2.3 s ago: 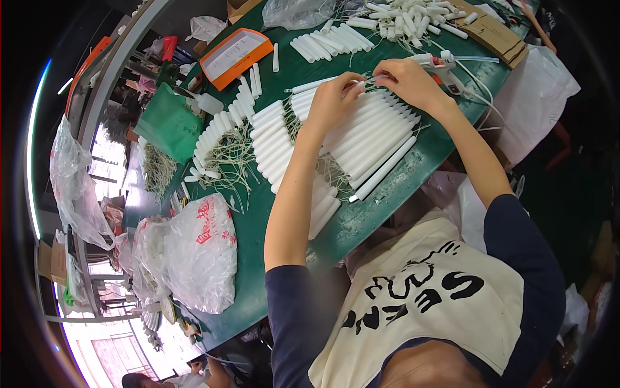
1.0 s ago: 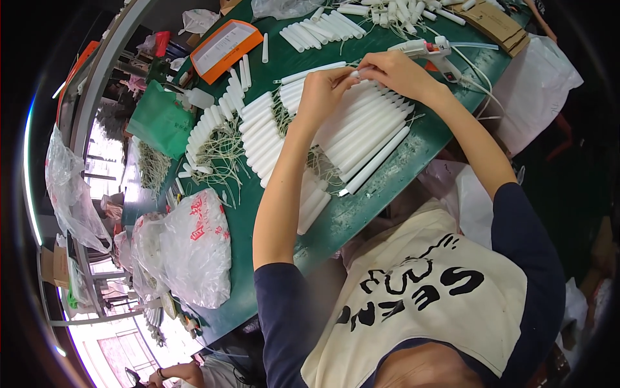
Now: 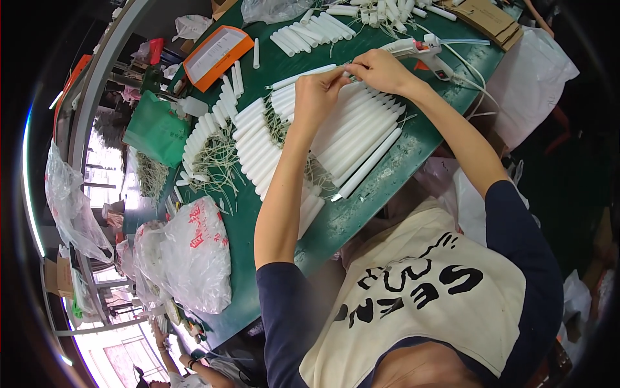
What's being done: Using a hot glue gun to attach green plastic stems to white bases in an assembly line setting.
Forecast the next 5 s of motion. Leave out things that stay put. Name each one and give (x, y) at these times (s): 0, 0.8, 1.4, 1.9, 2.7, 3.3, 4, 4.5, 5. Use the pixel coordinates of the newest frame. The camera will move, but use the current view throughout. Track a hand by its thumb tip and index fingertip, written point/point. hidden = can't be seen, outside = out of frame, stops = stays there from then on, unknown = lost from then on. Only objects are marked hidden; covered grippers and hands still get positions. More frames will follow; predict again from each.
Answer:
white hot glue gun: (416, 49) (416, 49) (416, 53) (414, 58) (417, 59) (405, 56) (394, 54) stops
right hand: (346, 66)/(358, 73) (402, 68)/(406, 69) (411, 65)/(433, 54) (408, 69)/(422, 59) (411, 71)/(422, 62) (397, 70)/(412, 55) (389, 68)/(405, 49) stops

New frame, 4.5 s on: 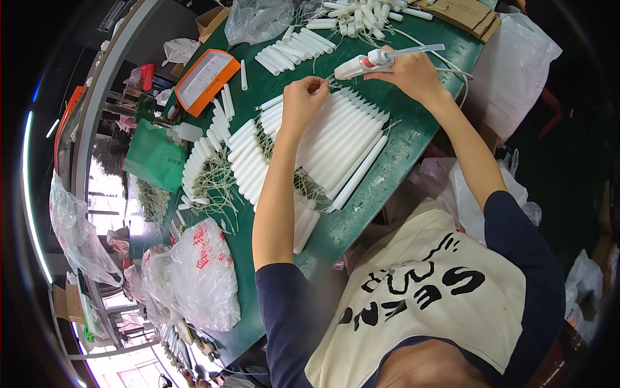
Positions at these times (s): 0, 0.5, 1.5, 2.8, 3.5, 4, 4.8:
white hot glue gun: (369, 64) (371, 64) (372, 67) (375, 64) (375, 68) (389, 56) (377, 66)
right hand: (368, 76)/(386, 59) (368, 77)/(385, 59) (369, 79)/(387, 62) (372, 76)/(392, 65) (373, 80)/(385, 61) (385, 67)/(402, 60) (374, 77)/(383, 58)

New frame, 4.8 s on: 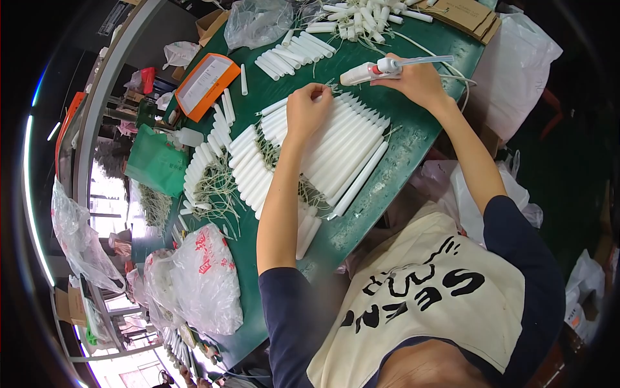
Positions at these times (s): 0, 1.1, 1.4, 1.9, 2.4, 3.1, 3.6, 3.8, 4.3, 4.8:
white hot glue gun: (377, 71) (383, 59) (396, 53) stops
long white plastic candle: (275, 115) (275, 115) (275, 115) (277, 115) (281, 111) (287, 106) (294, 103) (285, 106) (275, 115) (273, 117)
small translucent flame tip: hidden hidden hidden hidden hidden hidden (206, 184) (279, 89) (344, 65) (341, 76)
left hand: (328, 90)/(326, 90) (326, 89)/(327, 89) (326, 88)/(325, 88) (328, 87)/(325, 86) (337, 85)/(334, 83) (341, 88)/(340, 88) (344, 88)/(343, 87) (341, 88)/(339, 86) (328, 88)/(327, 88) (325, 88)/(323, 87)
right hand: (374, 82)/(383, 62) (381, 71)/(394, 62) (390, 65)/(406, 54) (421, 92)/(439, 109) (235, 211)/(233, 202) (238, 228)/(237, 230) (210, 183)/(192, 182) (281, 86)/(262, 62) (347, 62)/(344, 52) (344, 73)/(343, 67)

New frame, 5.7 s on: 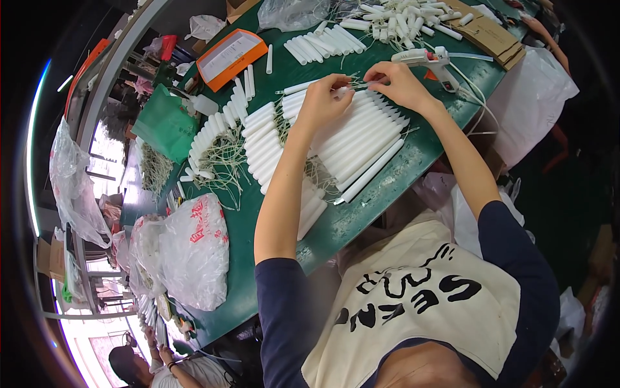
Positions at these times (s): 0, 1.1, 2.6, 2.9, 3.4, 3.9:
long white plastic candle: (295, 98) (297, 99) (295, 97) (295, 98) (295, 98) (313, 95)
left hand: (351, 88)/(348, 80) (355, 91)/(353, 84) (351, 90)/(350, 82) (356, 88)/(358, 81) (348, 92)/(348, 84) (273, 104)/(274, 97)

